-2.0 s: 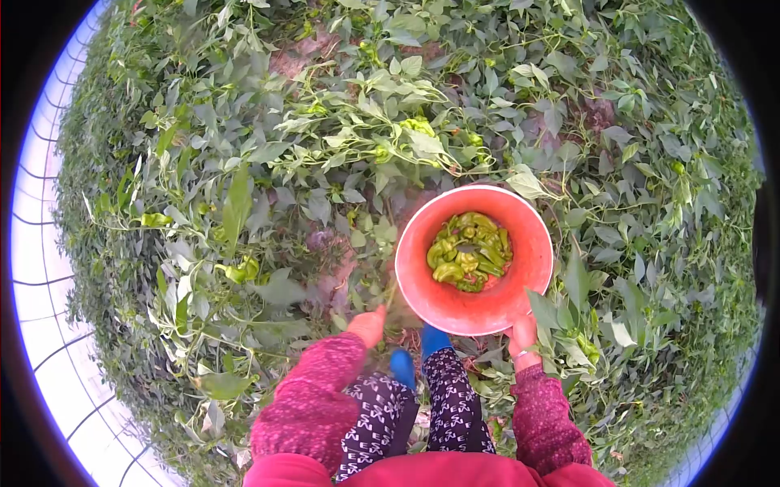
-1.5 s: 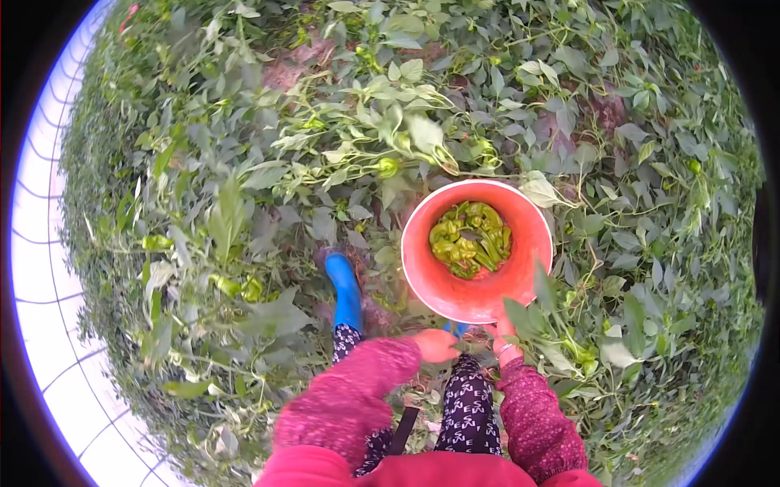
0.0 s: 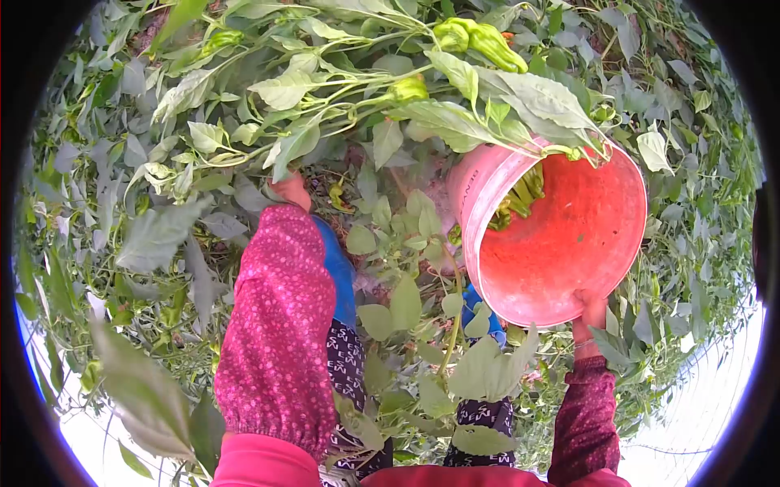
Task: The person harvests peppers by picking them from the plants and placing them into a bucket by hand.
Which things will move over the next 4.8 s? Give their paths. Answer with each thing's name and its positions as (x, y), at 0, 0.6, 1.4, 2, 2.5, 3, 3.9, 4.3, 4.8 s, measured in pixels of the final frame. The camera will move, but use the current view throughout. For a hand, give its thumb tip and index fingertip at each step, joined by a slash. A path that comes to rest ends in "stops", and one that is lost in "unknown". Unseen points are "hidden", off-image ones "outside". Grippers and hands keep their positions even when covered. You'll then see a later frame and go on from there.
leafy weed stalk: (433, 323) (409, 309) (392, 308) (334, 420) hidden hidden hidden hidden hidden
left hand: (294, 169)/(287, 162) (358, 301)/(350, 300) (340, 356)/(331, 349) (158, 338)/(156, 334) (226, 405)/(211, 382) (243, 413)/(221, 387) (203, 368)/(204, 363) (145, 264)/(147, 257) (210, 354)/(210, 344)
right hand: (580, 293)/(581, 281) (569, 321)/(568, 315) (360, 212)/(377, 214) (290, 306)/(296, 237) (225, 360)/(215, 349) (230, 390)/(213, 381) (269, 418)/(256, 411) (278, 416)/(264, 411) (279, 415)/(267, 410)

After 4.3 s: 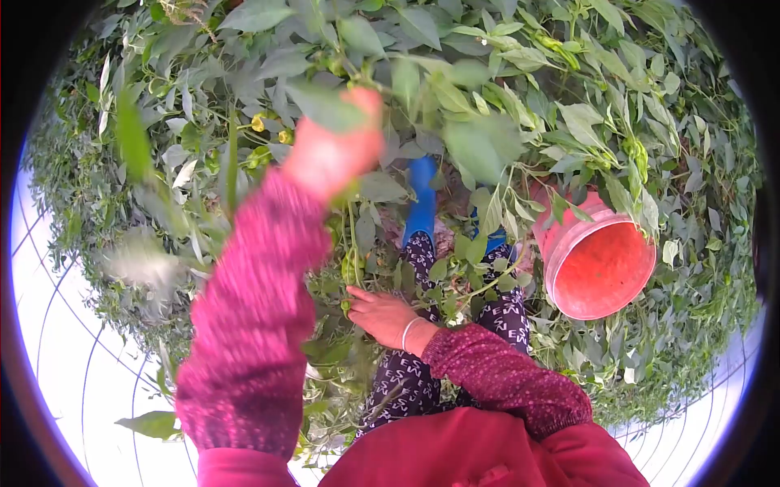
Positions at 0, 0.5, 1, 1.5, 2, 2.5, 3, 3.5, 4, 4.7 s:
slender green pepper: (295, 217) (295, 217) (275, 207) (295, 242) (311, 267) (292, 239) (277, 261) (325, 282) (346, 263) (334, 254)
large wrinkled green pepper: (262, 301) (262, 301) (262, 301) (262, 301) (259, 299) (256, 298) (253, 297) (303, 301) (323, 294) (314, 280)
left hand: (356, 130)/(353, 124) (303, 243)/(289, 231) (281, 234)/(276, 211) (299, 266)/(291, 236) (317, 283)/(300, 247) (298, 282)/(275, 235) (231, 253)/(230, 244) (230, 202)/(233, 198) (249, 182)/(248, 168) (240, 256)/(241, 236)
right hand: (370, 322)/(353, 315) (375, 321)/(360, 314) (368, 313)/(349, 307) (320, 279)/(311, 267) (298, 298)/(289, 244) (280, 257)/(274, 223) (266, 278)/(263, 260) (304, 295)/(310, 286) (332, 287)/(321, 278) (323, 269)/(309, 270)

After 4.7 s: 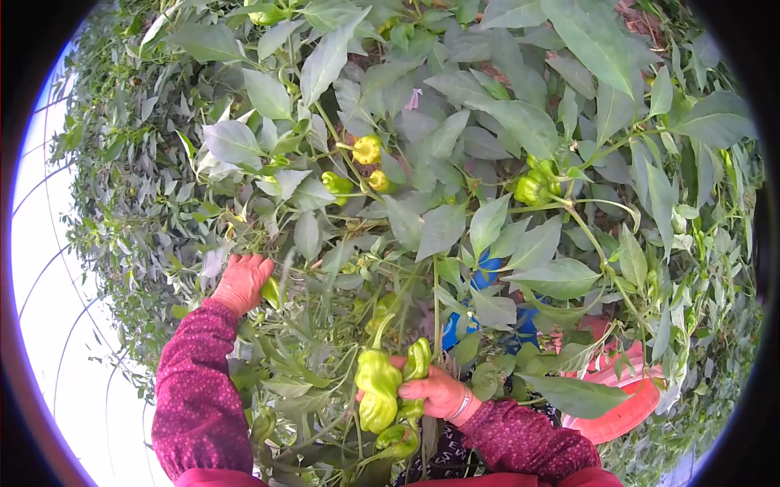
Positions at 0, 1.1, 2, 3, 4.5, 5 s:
slender green pepper: (416, 368) (587, 389) (623, 408) hidden hidden hidden
large wrinkled green pepper: (378, 390) (558, 417) (618, 392) hidden hidden hidden
small green pepper: (271, 292) (530, 402) hidden hidden hidden hidden
curved green pepper: hidden hidden (407, 162) (443, 259) (441, 218) (513, 192)
leafy pepper branch: hidden hidden hidden (593, 173) (590, 187) (586, 219)
left hand: (257, 290)/(267, 268) (505, 443)/(523, 377) (384, 227)/(395, 194) (432, 326)/(452, 296) (429, 294)/(435, 259) (556, 258)/(562, 224)
right hand: (404, 389)/(367, 369) (579, 418)/(542, 368) (622, 421)/(625, 415) (463, 331)/(471, 311) (613, 236)/(613, 218) (616, 276)/(605, 257)

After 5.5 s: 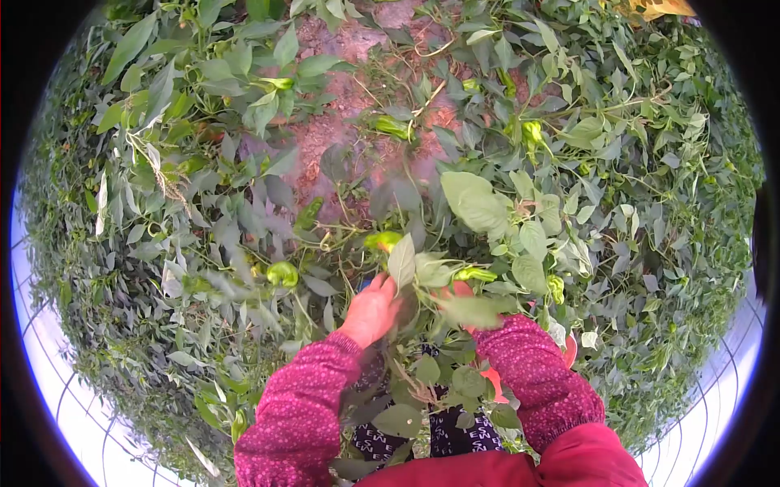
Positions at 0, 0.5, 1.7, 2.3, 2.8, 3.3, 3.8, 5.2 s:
leafy pepper branch: (390, 268) (388, 259) (371, 266) (370, 265) (373, 264) (367, 252) (362, 213) (373, 261)
left hand: (399, 302)/(391, 277) (352, 227)/(352, 223) (302, 242)/(304, 235) (314, 260)/(315, 259) (311, 251)/(312, 253) (293, 268)/(295, 248) (284, 276)/(283, 261) (353, 318)/(346, 313)
right hand: (427, 282)/(421, 268) (434, 283)/(427, 267) (440, 296)/(436, 279) (437, 297)/(433, 278) (433, 296)/(430, 277) (443, 284)/(427, 260) (553, 243)/(561, 229) (395, 290)/(390, 274)

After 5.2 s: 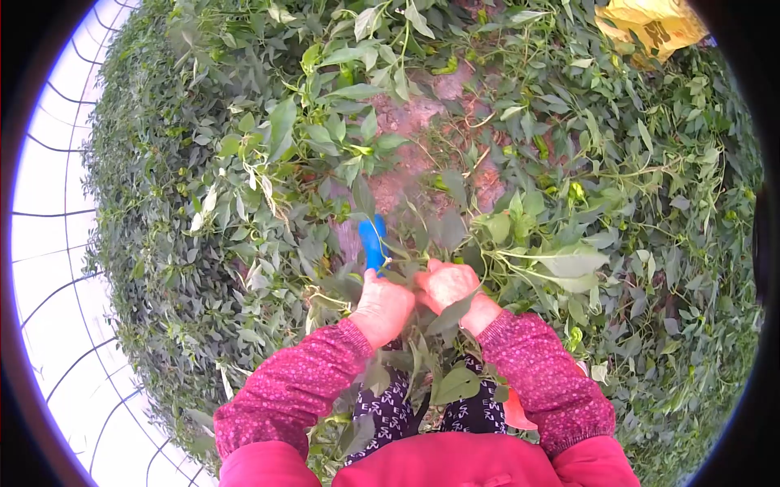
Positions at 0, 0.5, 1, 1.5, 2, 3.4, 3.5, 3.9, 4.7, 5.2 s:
pointed green pepper: hidden hidden hidden (303, 215) (245, 212) (269, 240) (262, 248) (292, 290) (294, 288) (263, 272)
curved green pepper: (313, 289) (313, 289) (313, 289) (313, 289) (313, 289) (313, 289) (313, 289) (313, 289) (311, 310) (269, 305)
leafy pepper branch: (414, 274) (385, 263) (364, 241) (370, 253) (374, 252) hidden hidden hidden hidden hidden
left hand: (396, 310)/(392, 306) (368, 281)/(368, 276) (346, 252)/(348, 250) (306, 251)/(309, 247) (257, 248)/(257, 245) (282, 338)/(283, 327) (288, 347)/(291, 335) (292, 362)/(292, 351) (320, 318)/(322, 324) (284, 308)/(285, 306)
right hand: (425, 293)/(424, 283) (389, 279)/(395, 280) (374, 250)/(378, 247) (376, 254)/(384, 254) (375, 240)/(379, 232) (281, 254)/(286, 252) (274, 270)/(282, 263) (289, 329)/(289, 326) (289, 326)/(293, 328) (273, 310)/(273, 298)

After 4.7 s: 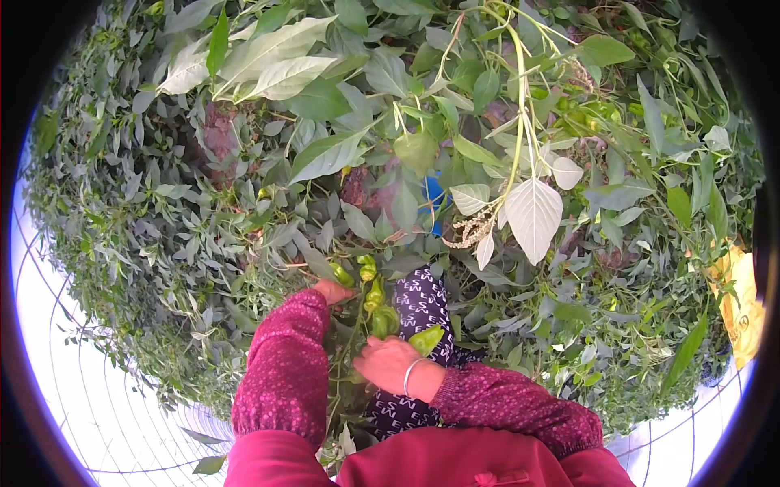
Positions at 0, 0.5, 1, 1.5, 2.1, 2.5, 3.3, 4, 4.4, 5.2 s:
pointed green pepper: (408, 336) (393, 328) (436, 338) (540, 345) (650, 288) (649, 194) (517, 211) (515, 239) (520, 266) (571, 232)
curved green pepper: (342, 275) (297, 274) (226, 269) (492, 258) (591, 222) (597, 234) hidden hidden hidden hidden
left hand: (354, 294)/(345, 290) (322, 287)/(316, 275) (271, 279)/(249, 266) (496, 341)/(499, 248) (481, 113)/(476, 82) (376, 161)/(376, 151) (364, 135)/(387, 137) (494, 115)/(478, 84) (454, 127)/(452, 93) (472, 127)/(463, 93)
right hand: (372, 370)/(369, 364) (383, 378)/(375, 350) (433, 364)/(437, 326) (570, 363)/(521, 310) (686, 300)/(652, 231) (659, 198)/(648, 189) (500, 227)/(502, 217) (508, 249)/(506, 232) (514, 278)/(510, 259) (565, 272)/(555, 259)

